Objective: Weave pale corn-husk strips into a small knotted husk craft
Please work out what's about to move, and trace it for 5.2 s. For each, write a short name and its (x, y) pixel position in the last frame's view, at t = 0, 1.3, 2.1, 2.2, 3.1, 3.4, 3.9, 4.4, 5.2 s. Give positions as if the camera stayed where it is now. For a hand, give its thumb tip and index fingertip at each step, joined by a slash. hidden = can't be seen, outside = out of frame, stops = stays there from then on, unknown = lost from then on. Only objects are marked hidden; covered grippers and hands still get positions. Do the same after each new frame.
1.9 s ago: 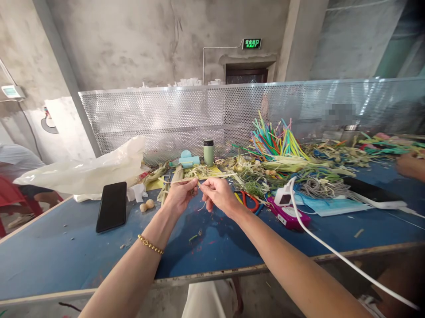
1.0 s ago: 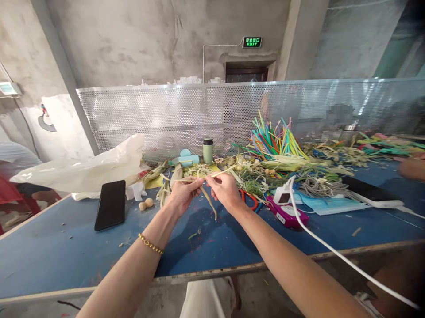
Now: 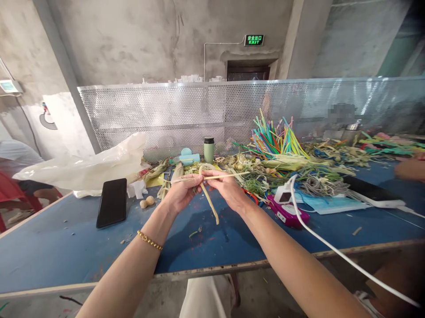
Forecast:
pale corn-husk strip weaving: (203, 181) (206, 188) (204, 188) (206, 186) (205, 188) (205, 187) (205, 189) (205, 191) (203, 179)
left hand: (206, 178)/(203, 180) (216, 192)/(209, 191) (215, 199)/(208, 197) (214, 193)/(207, 194) (217, 202)/(208, 201) (217, 200)/(210, 200) (214, 198)/(211, 197) (215, 202)/(210, 201) (205, 176)/(198, 177)
right hand: (203, 178)/(200, 178) (204, 176)/(211, 185) (204, 186)/(205, 190) (206, 181)/(207, 186) (203, 185)/(203, 189) (201, 184)/(206, 191) (202, 189)/(206, 192) (202, 190)/(205, 193) (203, 181)/(204, 184)

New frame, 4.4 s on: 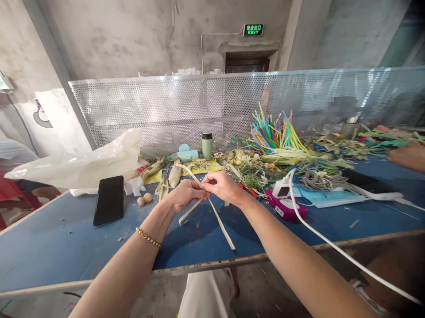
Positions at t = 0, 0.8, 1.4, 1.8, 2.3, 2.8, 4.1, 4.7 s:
pale corn-husk strip weaving: (203, 186) (201, 175) (201, 178) (200, 178) (200, 177) (200, 179) (204, 178) (203, 177)
left hand: (213, 197)/(207, 196) (202, 172)/(195, 173) (206, 179)/(202, 178) (203, 175)/(196, 175) (202, 175)/(196, 175) (202, 176)/(197, 177) (204, 177)/(199, 179) (205, 177)/(199, 181)
right hand: (200, 185)/(203, 189) (201, 176)/(201, 180) (204, 177)/(204, 180) (201, 179)/(204, 185) (200, 176)/(203, 182) (196, 178)/(204, 184) (205, 176)/(207, 179) (206, 174)/(210, 179)

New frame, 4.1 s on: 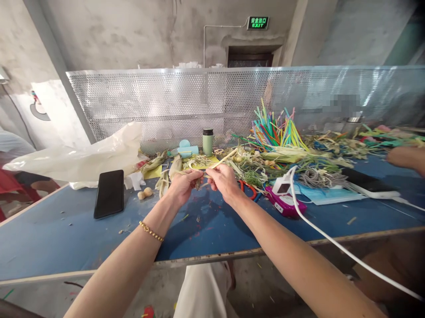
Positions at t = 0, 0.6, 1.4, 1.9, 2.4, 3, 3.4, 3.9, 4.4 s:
left hand: (205, 172)/(200, 175) (206, 172)/(200, 177) (205, 172)/(199, 175) (203, 170)/(200, 174) (209, 178)/(205, 179) (209, 178)/(201, 182) (208, 179)/(203, 182) (207, 179)/(201, 182) (210, 181)/(206, 183)

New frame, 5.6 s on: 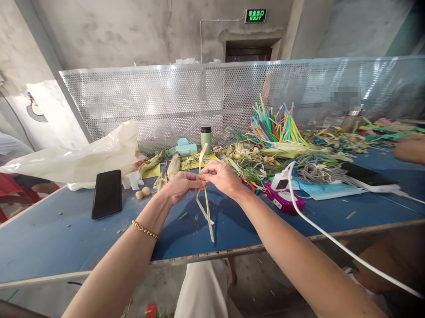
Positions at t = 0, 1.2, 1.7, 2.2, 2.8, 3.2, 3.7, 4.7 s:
left hand: (208, 184)/(205, 186) (210, 179)/(204, 178) (209, 181)/(206, 182) (204, 170)/(200, 175) (207, 174)/(203, 176) (205, 173)/(199, 174) stops

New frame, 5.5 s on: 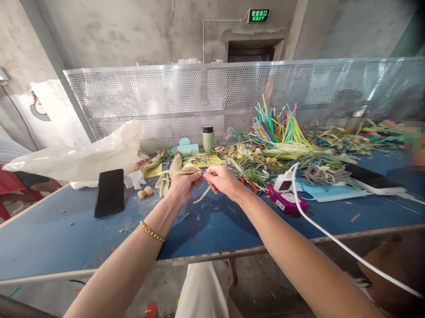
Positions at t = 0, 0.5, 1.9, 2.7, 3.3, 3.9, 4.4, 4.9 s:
left hand: (208, 172)/(199, 172) (207, 173)/(200, 172) (213, 178)/(208, 182) (214, 179)/(214, 179) (214, 176)/(212, 180) (211, 174)/(210, 178) (209, 180)/(204, 184) (212, 175)/(211, 177)
right hand: (204, 176)/(208, 181) (204, 174)/(207, 180) (211, 163)/(212, 172) (209, 162)/(211, 167) (208, 163)/(212, 165) (211, 161)/(212, 164) (206, 169)/(212, 174) (212, 169)/(212, 171)

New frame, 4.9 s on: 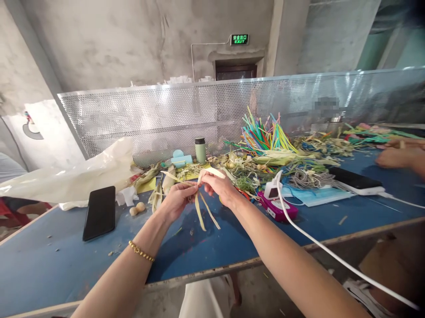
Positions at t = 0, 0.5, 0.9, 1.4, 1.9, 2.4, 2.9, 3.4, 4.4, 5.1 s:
left hand: (202, 186)/(202, 188) (199, 184)/(197, 186) (198, 183)/(195, 187) (200, 183)/(199, 186) (201, 187)/(199, 191) (201, 187)/(199, 186) (196, 182)/(194, 187) (197, 183)/(195, 188) (193, 184)/(188, 186) (194, 183)/(189, 185)
right hand: (202, 180)/(202, 183) (202, 181)/(202, 183) (203, 169)/(205, 177) (197, 172)/(199, 182) (196, 179)/(203, 183) (193, 178)/(201, 184) (195, 184)/(198, 188) (195, 187)/(198, 194) (196, 189)/(199, 193) (195, 186)/(195, 190)

